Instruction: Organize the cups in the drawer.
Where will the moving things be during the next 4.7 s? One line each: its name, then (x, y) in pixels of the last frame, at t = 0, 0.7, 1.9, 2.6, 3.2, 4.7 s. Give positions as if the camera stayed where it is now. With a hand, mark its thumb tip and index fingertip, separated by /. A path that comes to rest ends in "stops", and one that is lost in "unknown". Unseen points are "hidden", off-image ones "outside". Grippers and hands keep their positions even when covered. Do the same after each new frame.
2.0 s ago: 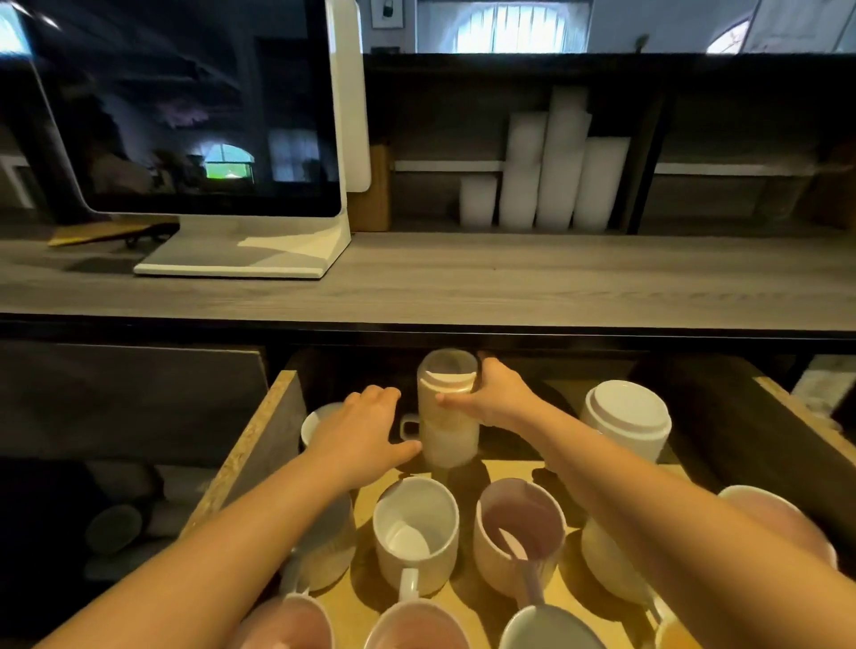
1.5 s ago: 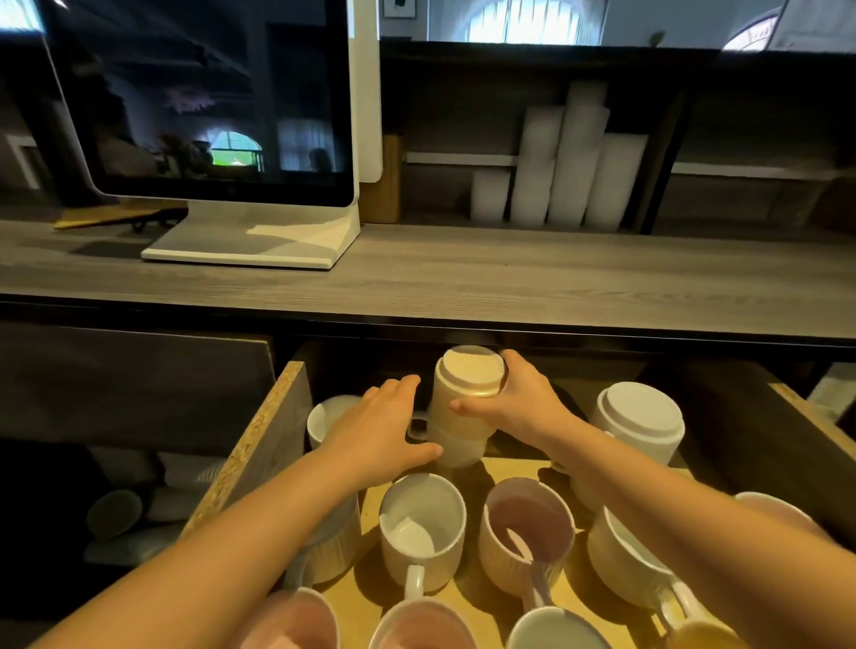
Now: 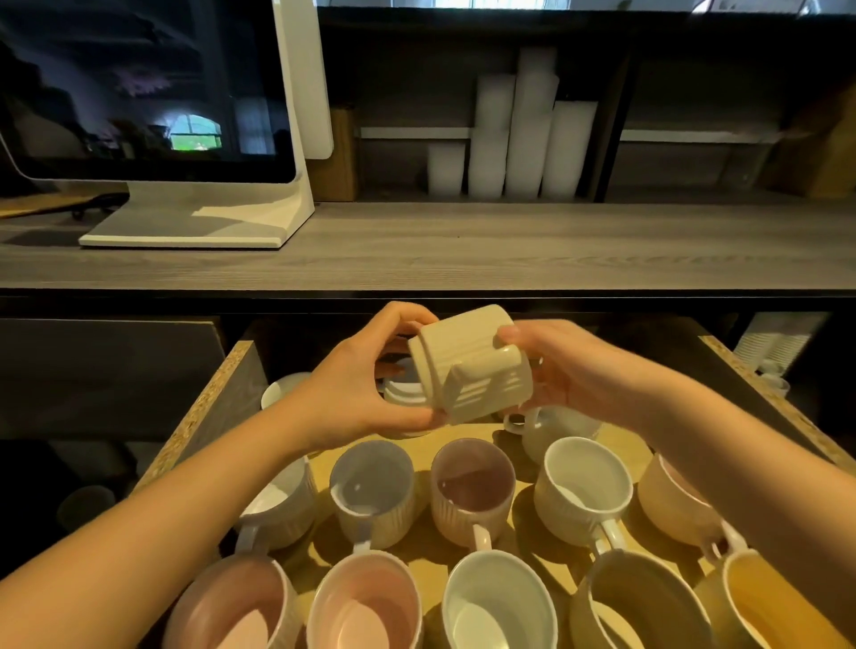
yellow ribbed mug: (471, 364) (474, 377) (475, 419) stops
white ribbed mug: (405, 388) (405, 388) (403, 395) (418, 383) (465, 390) (401, 370)
left hand: (444, 413)/(443, 330) (418, 450)/(413, 404) (391, 422)/(386, 385) (428, 429)/(422, 332) (474, 422)/(455, 342) (392, 403)/(391, 340)
right hand: (490, 336)/(476, 336) (456, 396)/(465, 331) (394, 401)/(413, 379) (406, 409)/(413, 319) (474, 442)/(469, 320) (393, 380)/(406, 324)

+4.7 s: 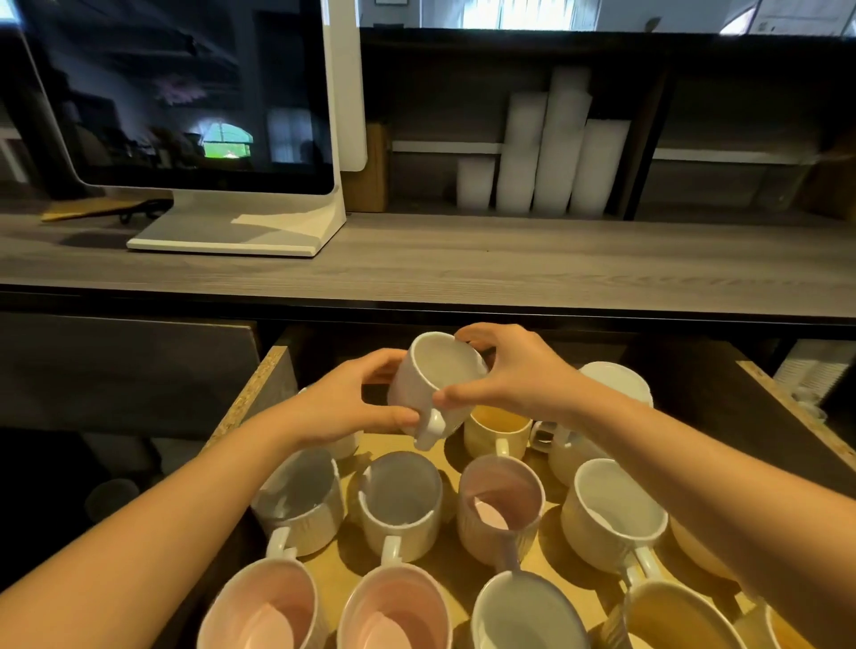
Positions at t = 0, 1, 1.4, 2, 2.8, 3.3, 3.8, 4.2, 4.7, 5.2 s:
white ribbed mug: (436, 383) (405, 418) (413, 413) stops
white ribbed mug: (617, 388) (617, 388) (617, 388) (606, 405) (614, 358) (616, 376) (623, 388) (603, 388) (658, 392) (676, 411)
left hand: (424, 415)/(424, 352) (367, 442)/(364, 390) (426, 424)/(425, 378) (588, 437)/(571, 380) (598, 418)/(571, 339) (611, 396)/(596, 326) (623, 379)/(588, 314) (610, 403)/(587, 347) (676, 424)/(663, 351) (617, 435)/(603, 400)
right hand: (428, 393)/(441, 337) (391, 430)/(408, 378) (463, 398)/(454, 358) (583, 385)/(613, 355) (624, 355)/(635, 318) (652, 391)/(594, 360) (666, 390)/(605, 349) (644, 380)/(605, 358) (658, 391)/(649, 333) (660, 417)/(671, 352)

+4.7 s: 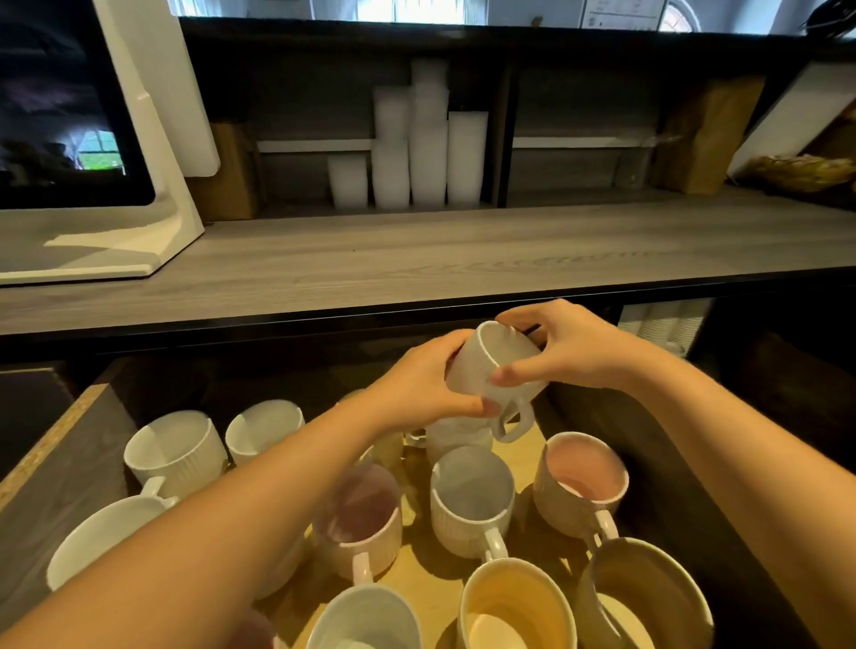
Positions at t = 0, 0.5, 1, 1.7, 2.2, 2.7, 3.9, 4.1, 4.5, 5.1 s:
white ribbed mug: (496, 373) (531, 386) (528, 403) (526, 407) (527, 412) stops
white ribbed mug: (459, 436) (459, 436) (459, 436) (472, 426) (466, 422) (452, 372) (443, 386) (459, 380) (460, 392) (450, 414)
left hand: (508, 403)/(499, 333) (478, 420)/(468, 386) (481, 422)/(472, 385) (493, 426)/(476, 385) (495, 427)/(469, 383) (441, 353)/(428, 326) (442, 430)/(433, 357) (397, 427)/(392, 365) (381, 431)/(362, 373) (389, 434)/(371, 381)
right hand: (488, 373)/(486, 317) (513, 395)/(522, 330) (515, 409)/(517, 357) (517, 408)/(518, 367) (509, 404)/(498, 367) (467, 393)/(453, 331) (443, 387)/(443, 339) (442, 381)/(469, 325) (436, 404)/(457, 346) (426, 424)/(441, 370)

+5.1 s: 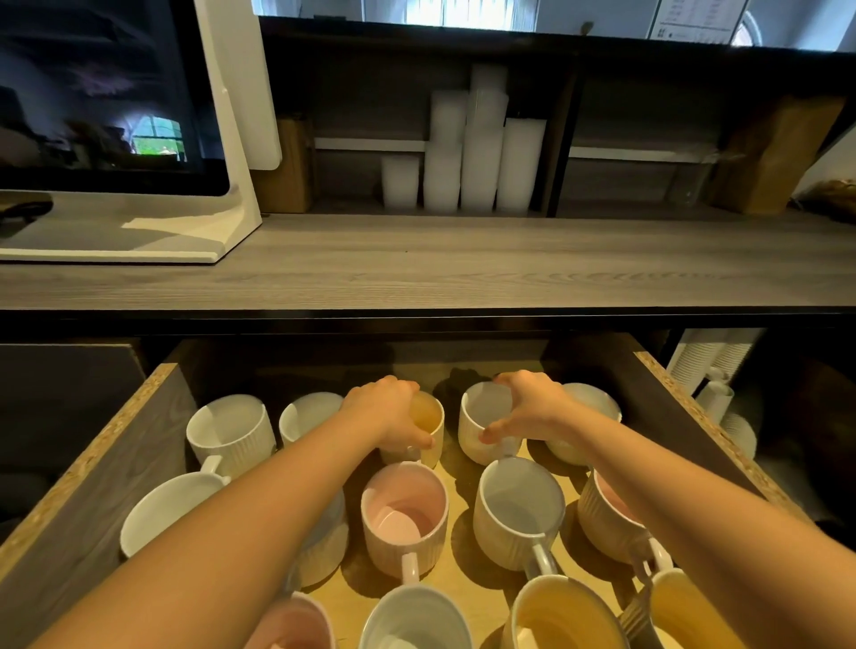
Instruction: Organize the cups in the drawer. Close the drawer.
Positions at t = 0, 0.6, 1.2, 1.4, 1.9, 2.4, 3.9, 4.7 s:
white ribbed mug: (490, 422) (488, 423) (483, 394) (483, 394) (483, 394) (483, 394) (483, 394) hidden
gray wooden drawer: (408, 502) (408, 502) (408, 502) (408, 502) (418, 528) (418, 479) (418, 439) (419, 412)
left hand: (435, 437)/(417, 382) (442, 427)/(430, 373) (463, 575)/(475, 455) outside/(480, 541) outside/(418, 596) (434, 574)/(399, 449) (397, 424)/(368, 350) (397, 359)/(382, 298)
right hand: (472, 430)/(488, 377) (470, 418)/(480, 373) (500, 530)/(494, 451) outside/(503, 549) outside/(528, 615) (501, 550)/(505, 472) (441, 424)/(458, 347) (436, 360)/(455, 302)

